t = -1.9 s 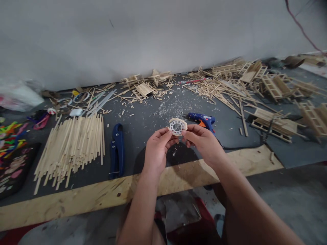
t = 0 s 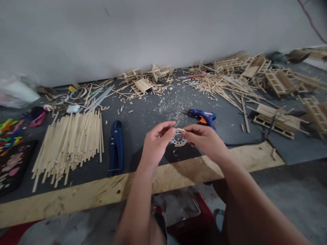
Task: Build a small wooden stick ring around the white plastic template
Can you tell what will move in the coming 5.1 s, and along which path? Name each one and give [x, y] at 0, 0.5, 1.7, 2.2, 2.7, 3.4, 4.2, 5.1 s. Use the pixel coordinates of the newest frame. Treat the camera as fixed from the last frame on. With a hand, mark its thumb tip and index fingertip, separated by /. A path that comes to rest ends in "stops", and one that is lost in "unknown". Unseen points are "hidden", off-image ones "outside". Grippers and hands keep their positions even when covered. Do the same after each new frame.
white perforated plastic disc template: [178, 137] [180, 131] [177, 135] [178, 132] [183, 120] [176, 121] [185, 128] [184, 130]
small wooden stick ring: [178, 137] [180, 131] [177, 135] [178, 132] [184, 119] [176, 119] [186, 126] [185, 128]
left hand: [175, 130]/[176, 125] [175, 127]/[176, 124] [174, 128]/[177, 125] [170, 124]/[172, 119] [176, 132]/[173, 124] [173, 126]/[172, 124] [179, 131]/[178, 128] [178, 132]/[178, 131]
right hand: [183, 133]/[181, 136] [183, 125]/[179, 128] [180, 130]/[180, 134] [181, 128]/[180, 132] [189, 120]/[187, 122] [183, 131]/[181, 124] [181, 129]/[182, 127] [180, 129]/[179, 128]

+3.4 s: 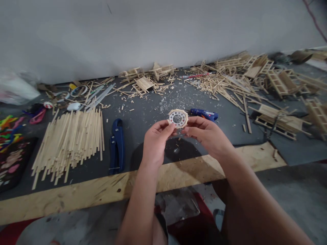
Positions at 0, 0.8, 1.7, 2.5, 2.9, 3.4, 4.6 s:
white perforated plastic disc template: [178, 119] [187, 127] [186, 129] [190, 131] [190, 132] [189, 133] [188, 131]
small wooden stick ring: [178, 118] [188, 125] [187, 127] [191, 129] [191, 131] [190, 132] [188, 129]
left hand: [175, 125]/[173, 122] [181, 129]/[180, 127] [180, 131]/[180, 130] [184, 132]/[183, 130] [183, 133]/[184, 131] [180, 136]/[182, 134] [183, 134]/[180, 134]
right hand: [185, 129]/[183, 122] [183, 128]/[183, 125] [182, 128]/[181, 127] [186, 131]/[184, 128] [186, 130]/[185, 130] [184, 134]/[183, 131] [182, 131]/[182, 131]

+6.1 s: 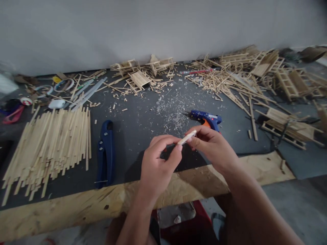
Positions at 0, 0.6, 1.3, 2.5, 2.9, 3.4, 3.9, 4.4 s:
white perforated plastic disc template: [188, 138] [191, 144] [191, 146] [190, 145] [188, 148] [188, 149] stops
small wooden stick ring: [187, 137] [190, 142] [190, 145] [189, 143] [188, 146] [187, 147] stops
left hand: [179, 148]/[182, 144] [179, 152]/[181, 150] [179, 155]/[181, 154] [180, 154]/[183, 149] [176, 154]/[179, 154] [175, 156]/[179, 154] [174, 157]/[178, 156] [173, 158]/[177, 157]
right hand: [186, 139]/[187, 136] [184, 154]/[183, 146] [184, 157]/[182, 150] [184, 154]/[181, 148] [181, 158]/[184, 155] [182, 159]/[183, 155] stops

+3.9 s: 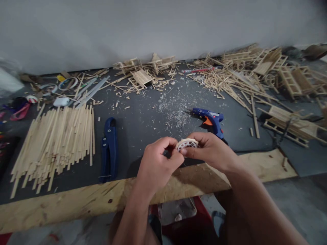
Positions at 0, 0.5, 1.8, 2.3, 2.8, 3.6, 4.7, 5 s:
white perforated plastic disc template: [188, 145] [187, 146] [185, 142] [182, 131] [184, 132] [182, 133] [199, 133] [197, 134]
small wooden stick ring: [187, 144] [187, 144] [186, 139] [182, 128] [184, 130] [182, 130] [171, 129] [159, 127]
left hand: [176, 152]/[180, 151] [175, 153]/[179, 152] [180, 138]/[182, 136] [176, 133]/[176, 131] [182, 137]/[179, 131] [177, 133]/[177, 129] [165, 130]/[165, 129] [156, 130]/[156, 130]
right hand: [181, 156]/[183, 152] [181, 155]/[183, 152] [183, 142]/[185, 136] [187, 133]/[189, 128] [187, 131]/[191, 130] [185, 135]/[187, 133] [202, 125]/[199, 128] [201, 131]/[199, 126]

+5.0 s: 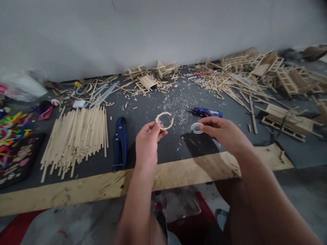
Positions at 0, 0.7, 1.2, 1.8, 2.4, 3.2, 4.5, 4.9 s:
small wooden stick ring: [165, 121] [183, 126] [181, 136] [184, 130] [165, 119] [172, 133] [165, 128] [171, 131]
blue hot glue gun: [209, 114] [209, 114] [209, 114] [209, 114] [209, 114] [209, 114] [216, 109] [225, 119]
left hand: [161, 123]/[162, 124] [175, 132]/[175, 127] [175, 131]/[177, 125] [176, 130]/[176, 124] [160, 121]/[162, 118] [173, 128]/[181, 127] [160, 124]/[161, 121] [167, 125]/[169, 119]
right hand: [201, 125]/[199, 122] [193, 125]/[191, 124] [186, 133]/[182, 131] [192, 128]/[189, 126] [231, 110]/[233, 110] [183, 133]/[183, 137] [214, 121]/[218, 116] [212, 128]/[210, 128]

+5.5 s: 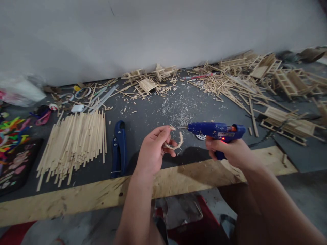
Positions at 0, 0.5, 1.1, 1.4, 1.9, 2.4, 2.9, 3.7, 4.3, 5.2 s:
small wooden stick ring: [174, 138] [174, 138] [174, 138] [170, 136] [160, 135] [161, 138] [175, 142] [180, 143] [181, 145] [182, 146]
blue hot glue gun: [219, 133] [216, 133] [216, 132] [217, 117] [213, 117] stops
left hand: [171, 129]/[174, 130] [170, 129]/[174, 130] [171, 129]/[174, 129] [166, 129]/[170, 128] [158, 127]/[160, 128] [159, 129]/[161, 129] [172, 135]/[175, 135] [180, 136]/[182, 136] [183, 139]/[185, 139] [184, 138]/[186, 139]
right hand: [204, 142]/[208, 147] [206, 145]/[209, 148] [206, 144]/[209, 147] [209, 120]/[210, 125] [201, 137]/[198, 136] [185, 142]/[182, 143] [191, 138]/[188, 137] [192, 140]/[188, 141] [192, 142]/[190, 143] [192, 142]/[190, 144]

